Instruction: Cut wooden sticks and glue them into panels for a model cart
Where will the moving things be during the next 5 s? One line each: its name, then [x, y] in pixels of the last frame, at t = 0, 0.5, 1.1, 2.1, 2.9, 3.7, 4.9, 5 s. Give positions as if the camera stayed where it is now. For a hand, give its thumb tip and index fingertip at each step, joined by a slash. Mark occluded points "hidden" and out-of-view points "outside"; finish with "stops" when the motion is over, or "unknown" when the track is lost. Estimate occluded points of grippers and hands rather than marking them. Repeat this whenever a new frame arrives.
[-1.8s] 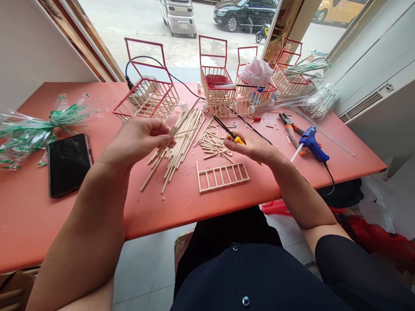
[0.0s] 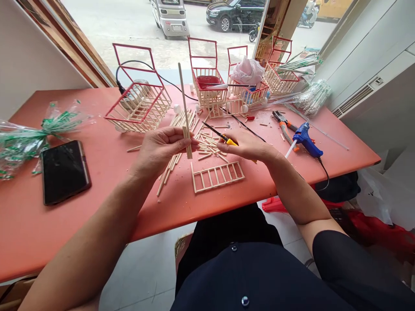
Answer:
yellow-handled wire cutters: [226, 139] [223, 147] [220, 149] [218, 149] [218, 148] [216, 148] [216, 144] [217, 145]
bunch of short wooden sticks: [188, 143] [193, 154] [195, 157] [192, 158] [192, 157] stops
long wooden stick: [185, 109] [201, 122] [206, 129] [204, 130] stops
left hand: [199, 139]/[192, 136] [207, 154]/[202, 150] [210, 158]/[207, 152] [207, 156]/[204, 151] [209, 156]/[204, 155] [206, 153]/[201, 149] stops
right hand: [207, 146]/[222, 149] [207, 158]/[222, 157] [205, 163]/[221, 159] [204, 160]/[220, 156] [204, 161]/[217, 158] [206, 154]/[216, 155] [207, 153]/[213, 150] [208, 154]/[214, 151]

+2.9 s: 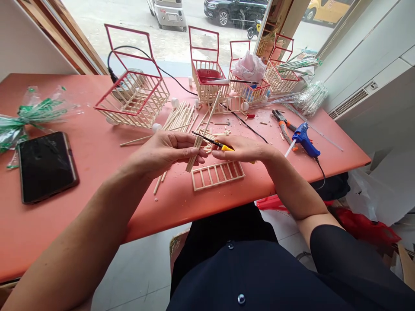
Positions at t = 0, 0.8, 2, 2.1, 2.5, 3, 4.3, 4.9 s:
yellow-handled wire cutters: [219, 145] [216, 145] [217, 141] [217, 142] [225, 142] [243, 113] [231, 125] [226, 138]
bunch of short wooden sticks: [193, 154] [189, 150] [190, 150] [191, 151] [190, 150] [193, 145] [189, 140] [195, 146]
long wooden stick: [207, 126] [204, 125] [203, 125] [204, 125] [204, 125] [199, 113] [187, 109] [198, 114]
left hand: [212, 153]/[205, 152] [208, 150]/[202, 146] [209, 149]/[200, 145] [207, 150]/[200, 145] [207, 149]/[200, 144] [209, 143]/[200, 140] [197, 138]/[196, 136] [210, 145]/[203, 143]
right hand: [205, 158]/[218, 156] [207, 151]/[216, 152] [208, 150]/[213, 148] [208, 151]/[213, 148] [217, 151]/[225, 148] [224, 113]/[226, 118] [213, 132]/[220, 133] [209, 147]/[224, 150]

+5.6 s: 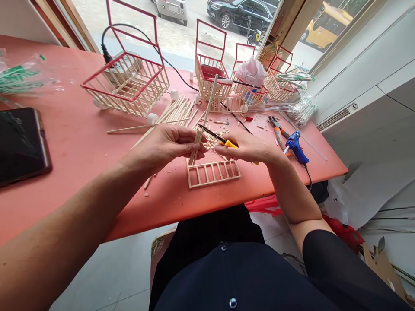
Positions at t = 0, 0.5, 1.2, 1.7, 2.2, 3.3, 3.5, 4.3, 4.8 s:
yellow-handled wire cutters: [225, 142] [225, 144] [224, 144] [221, 144] [221, 143] [220, 143] [220, 143] [216, 145] [214, 141]
long wooden stick: [206, 117] [210, 124] [210, 126] [209, 127] [207, 127] [209, 125] [209, 125] [206, 122] [209, 115]
left hand: [213, 152]/[205, 145] [214, 156]/[210, 149] [215, 158]/[210, 152] [214, 158]/[209, 150] [214, 156]/[210, 149] [215, 157]/[210, 148] [214, 157]/[209, 148] [208, 154]/[201, 146] [208, 151]/[202, 144]
right hand: [204, 150]/[225, 155] [206, 155]/[224, 158] [205, 156]/[223, 158] [201, 153]/[224, 156] [204, 152]/[223, 156] [205, 154]/[220, 154] [204, 153]/[221, 153] [198, 149]/[214, 151] [196, 147]/[214, 150]

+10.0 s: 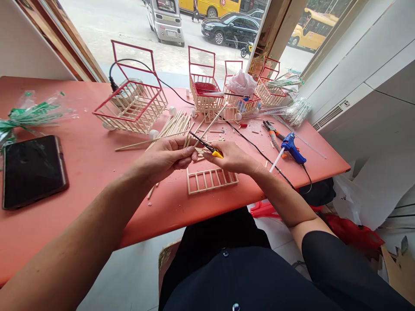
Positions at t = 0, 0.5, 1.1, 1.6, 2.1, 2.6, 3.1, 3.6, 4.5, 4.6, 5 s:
yellow-handled wire cutters: [213, 150] [210, 148] [209, 147] [212, 146] [215, 148] [254, 111] [257, 118] [257, 115] [242, 126] [243, 126] [248, 121]
bunch of short wooden sticks: [185, 143] [184, 142] [182, 141] [187, 141] [177, 138] [194, 146] [193, 146] [194, 146] [192, 148] [190, 146] [188, 142]
long wooden stick: [210, 125] [209, 124] [206, 122] [210, 121] [202, 114] [215, 131] [215, 133] [220, 128] [211, 139] [210, 138] [213, 132]
left hand: [204, 150]/[196, 152] [207, 149]/[194, 153] [206, 149]/[196, 150] [206, 148]/[200, 149] [195, 141]/[193, 146] [211, 155]/[205, 152] [209, 156]/[204, 157] [207, 152]/[206, 158] [204, 153]/[201, 161] [204, 152]/[200, 158] [207, 148]/[202, 152]
right hand: [196, 156]/[210, 159] [200, 152]/[210, 156] [200, 148]/[206, 152] [203, 150]/[208, 152] [199, 153]/[213, 159] [233, 109]/[225, 106] [228, 115]/[225, 115] [238, 107]/[232, 106] [217, 120]/[223, 123] [217, 120]/[222, 125] [231, 112]/[231, 118]

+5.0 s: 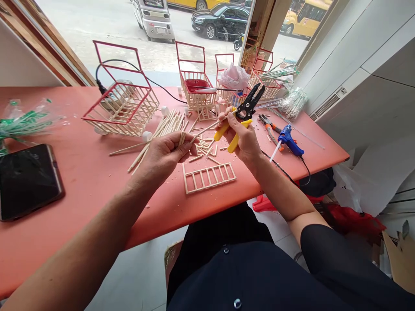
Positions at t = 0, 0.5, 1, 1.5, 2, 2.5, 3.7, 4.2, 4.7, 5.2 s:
yellow-handled wire cutters: [242, 115] [240, 115] [214, 124] [208, 126] [214, 123] [217, 126] [225, 116] [213, 146] [207, 149] [205, 149]
bunch of short wooden sticks: [182, 141] [185, 142] [186, 154] [182, 151] [173, 142] [172, 143] [183, 150] [185, 155] [185, 161] [183, 161]
long wooden stick: [206, 130] [212, 135] [197, 151] [189, 150] [173, 134] [173, 137] [183, 144] [188, 150] [188, 157] [187, 156]
left hand: [202, 146]/[196, 150] [206, 144]/[198, 146] [207, 150]/[198, 149] [200, 147]/[197, 147] [190, 134]/[180, 138] [189, 144]/[184, 143] [198, 150]/[192, 147] [203, 159]/[198, 153] [200, 167]/[199, 163] [194, 167]/[195, 165]
right hand: [223, 107]/[224, 113] [220, 108]/[224, 117] [188, 129]/[203, 135] [182, 129]/[199, 133] [192, 125]/[202, 129] [197, 128]/[206, 130] [217, 95]/[200, 123] [194, 153]/[216, 156] [193, 160]/[212, 160] [196, 159]/[210, 161]

